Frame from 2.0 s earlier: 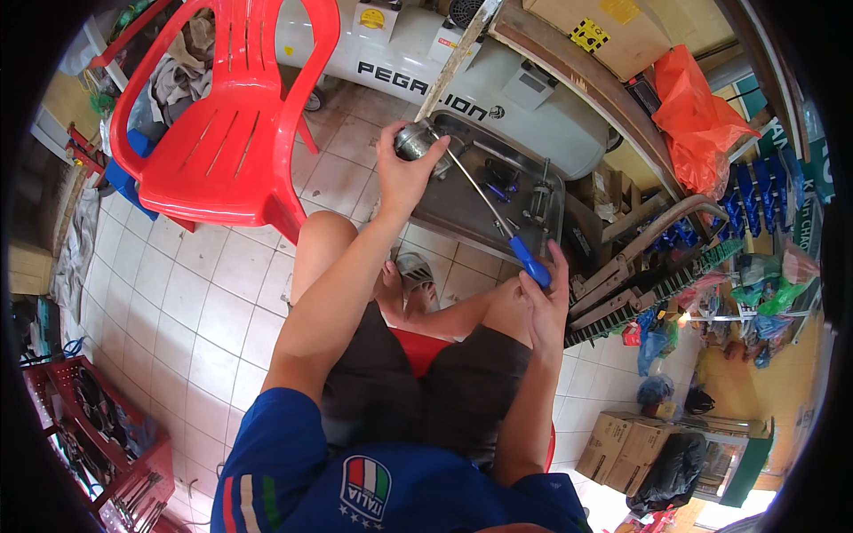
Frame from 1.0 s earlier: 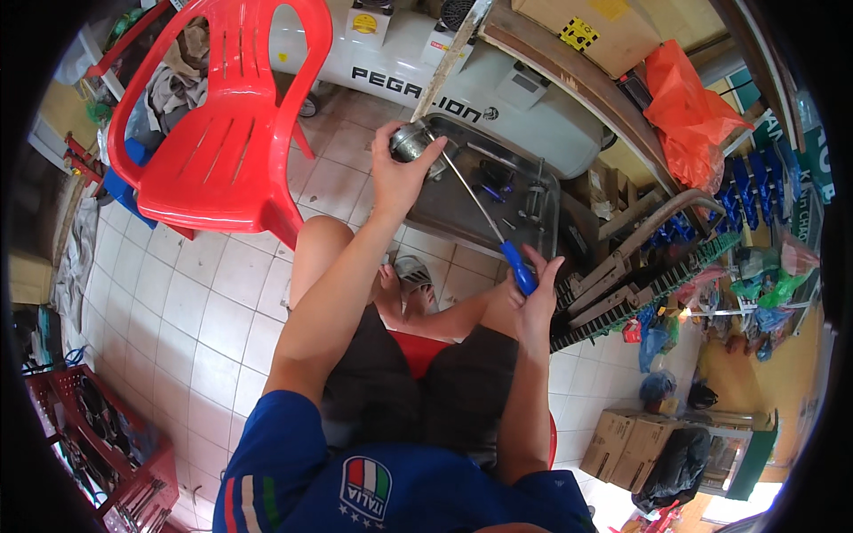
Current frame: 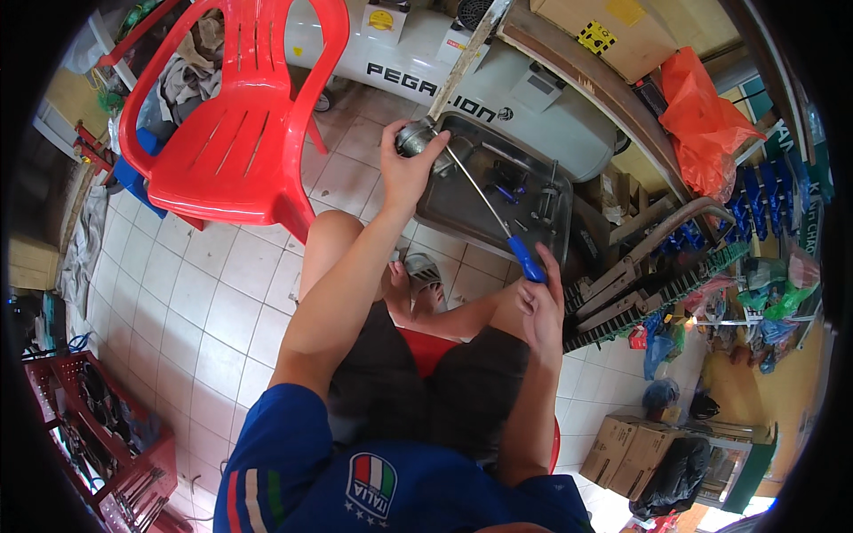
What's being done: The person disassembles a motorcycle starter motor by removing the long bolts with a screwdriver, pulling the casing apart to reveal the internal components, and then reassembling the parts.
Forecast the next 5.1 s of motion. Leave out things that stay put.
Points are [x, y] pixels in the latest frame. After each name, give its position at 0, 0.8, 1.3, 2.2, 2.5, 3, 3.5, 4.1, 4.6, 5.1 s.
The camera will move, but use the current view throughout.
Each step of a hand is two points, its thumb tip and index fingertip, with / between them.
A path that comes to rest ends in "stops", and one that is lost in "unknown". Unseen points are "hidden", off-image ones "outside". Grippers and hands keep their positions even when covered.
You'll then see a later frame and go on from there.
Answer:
long blue-handled screwdriver: [510, 236] [507, 232] [511, 230] [508, 234] [505, 239] [502, 239] [504, 240] [499, 240] [532, 221] [521, 193]
grey metal starter motor: [418, 140] [421, 137] [424, 143] [437, 154] [445, 154] [438, 151] [434, 152] [435, 151] [422, 142] [452, 152]
left hand: [448, 138]/[416, 127] [447, 137]/[415, 125] [440, 132]/[409, 121] [436, 140]/[406, 125] [445, 141]/[415, 125] [437, 137]/[407, 119] [436, 140]/[408, 124] [436, 141]/[408, 123] [414, 126]/[390, 112] [421, 143]/[418, 126]
right hand: [549, 265]/[539, 246] [547, 263]/[540, 245] [526, 264]/[545, 239] [545, 260]/[540, 244] [533, 266]/[531, 250] [552, 265]/[528, 250] [533, 269]/[540, 250] [521, 266]/[520, 255] [545, 247]/[530, 246] [518, 213]/[527, 216]

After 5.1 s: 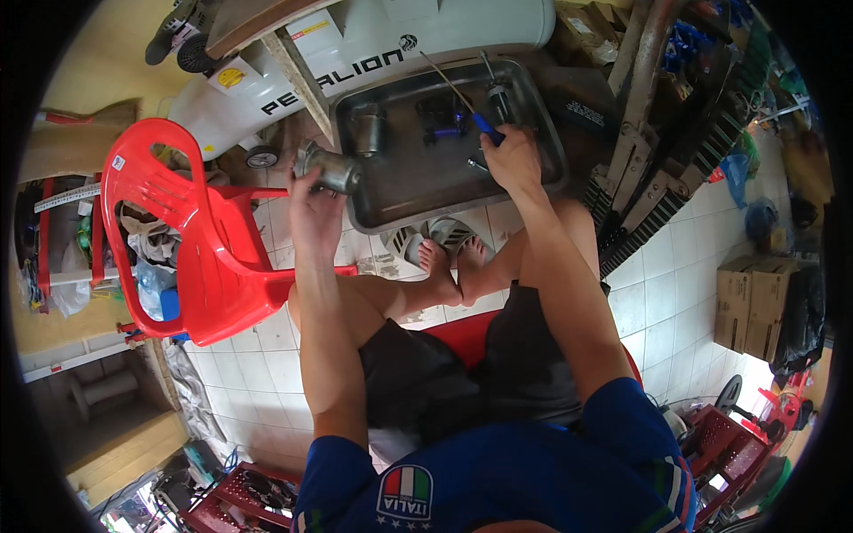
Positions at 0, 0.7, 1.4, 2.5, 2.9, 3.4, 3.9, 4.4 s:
long blue-handled screwdriver: [473, 113] [474, 124] [468, 118] [469, 117] [493, 108] [427, 191] [417, 196] [411, 201]
grey metal starter motor: [328, 169] [394, 163] [409, 147] stops
grey metal starter motor: [367, 131] [367, 131] [367, 131] [329, 127] [320, 170] [294, 187] [289, 182] [285, 190]
left hand: [312, 172]/[307, 152] [409, 172]/[369, 142] [414, 148]/[375, 137] [325, 110]/[326, 108] [275, 164]/[318, 145] [254, 190]/[282, 165] [244, 186]/[273, 160] [240, 196]/[264, 168]
right hand: [483, 137]/[498, 131] [470, 157]/[492, 138] [470, 155]/[489, 134] [458, 147]/[479, 133] [493, 135]/[499, 135] [445, 197]/[449, 195] [437, 206]/[439, 197] [429, 211]/[433, 199]

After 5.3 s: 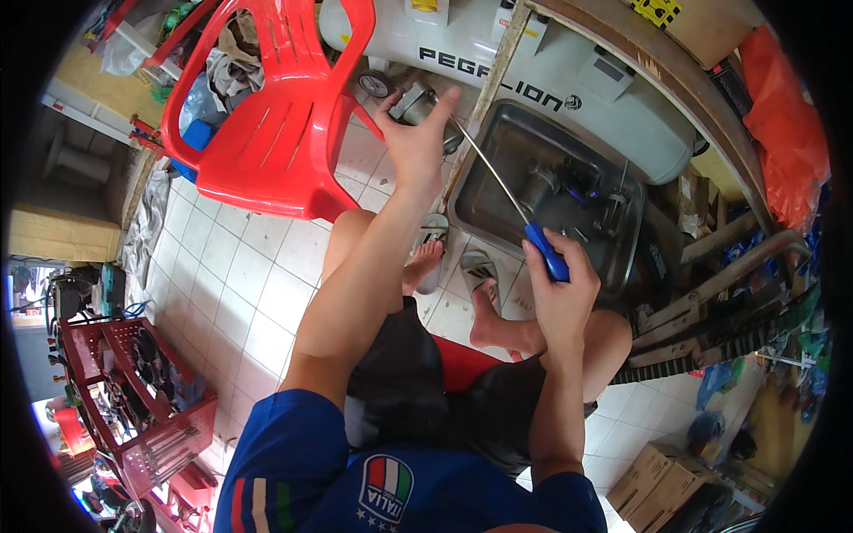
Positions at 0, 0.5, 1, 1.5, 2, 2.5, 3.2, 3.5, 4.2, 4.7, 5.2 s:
long blue-handled screwdriver: [526, 223] [540, 234] [545, 222] [547, 206] [535, 220] [537, 217] [533, 215] [535, 202] [533, 216] [538, 214] [543, 207]
grey metal starter motor: [424, 115] [448, 109] [447, 108] [426, 100] [425, 102] stops
left hand: [450, 91]/[403, 94] [481, 102]/[431, 90] [478, 96]/[434, 90] [456, 88]/[412, 83] [453, 91]/[409, 84] [445, 92]/[402, 81] [446, 93]/[397, 90] [441, 88]/[393, 85] [451, 95]/[400, 90] stops
right hand: [534, 247]/[550, 231] [574, 239]/[535, 252] [558, 240]/[560, 230] [573, 239]/[569, 237] [576, 235]/[561, 226] [579, 235]/[552, 238] [586, 237]/[555, 222] [597, 235]/[564, 218] [576, 236]/[555, 226] [583, 237]/[568, 218] [592, 234]/[576, 212]

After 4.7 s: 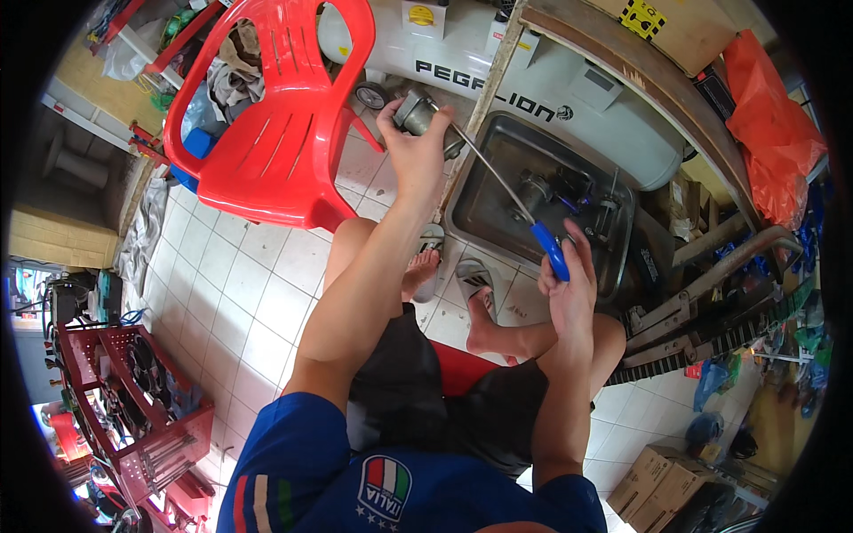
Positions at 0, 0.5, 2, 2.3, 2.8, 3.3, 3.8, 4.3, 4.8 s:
long blue-handled screwdriver: [533, 221] [538, 215] [532, 219] [523, 229] [518, 236] [598, 222] [565, 210] [575, 225] [575, 225]
grey metal starter motor: [424, 119] [420, 118] [418, 113] [417, 114] [423, 114] [416, 131] [451, 150] [491, 172] [499, 188]
left hand: [447, 108]/[405, 101] [445, 105]/[403, 103] [445, 102]/[398, 96] [443, 105]/[397, 98] [447, 106]/[408, 96] [421, 98]/[398, 101] [436, 105]/[455, 121] [474, 137]/[479, 143] [489, 155]/[487, 156]
right hand: [576, 243]/[562, 225] [585, 239]/[569, 219] [577, 244]/[557, 228] [585, 240]/[542, 227] [547, 242]/[527, 242] [605, 227]/[581, 243] [556, 225]/[573, 227] [518, 166]/[515, 175] [509, 177]/[511, 174]

